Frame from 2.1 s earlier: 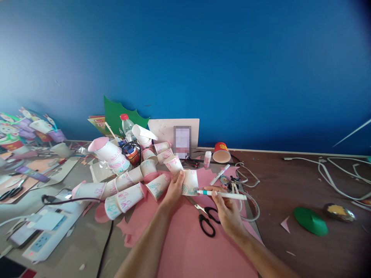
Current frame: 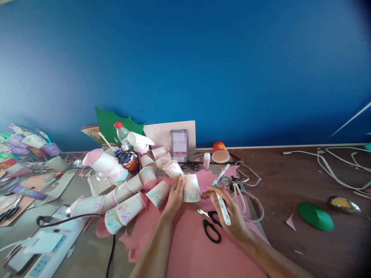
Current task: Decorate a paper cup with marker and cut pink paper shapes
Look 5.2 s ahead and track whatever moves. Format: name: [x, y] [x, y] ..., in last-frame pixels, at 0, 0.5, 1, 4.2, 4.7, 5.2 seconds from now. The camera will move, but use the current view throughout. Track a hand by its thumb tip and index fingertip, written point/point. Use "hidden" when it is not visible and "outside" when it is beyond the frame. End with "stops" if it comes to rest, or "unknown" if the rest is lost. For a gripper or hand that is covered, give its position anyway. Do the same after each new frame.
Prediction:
white marker with teal band: [222, 205] [223, 205] [229, 202] [226, 197] stops
right hand: [211, 197]/[207, 190] [210, 198]/[206, 190] [219, 200]/[212, 191] [216, 193]/[210, 195] stops

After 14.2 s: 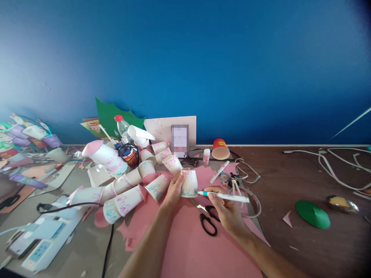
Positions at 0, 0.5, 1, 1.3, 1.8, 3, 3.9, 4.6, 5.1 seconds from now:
right hand: [210, 192]/[205, 192] [210, 190]/[204, 190] [212, 190]/[207, 189] [215, 188]/[210, 187] [211, 195]/[205, 196] [210, 194]/[204, 195] [210, 193]/[205, 193] [207, 196]/[202, 197] [213, 191]/[208, 191]

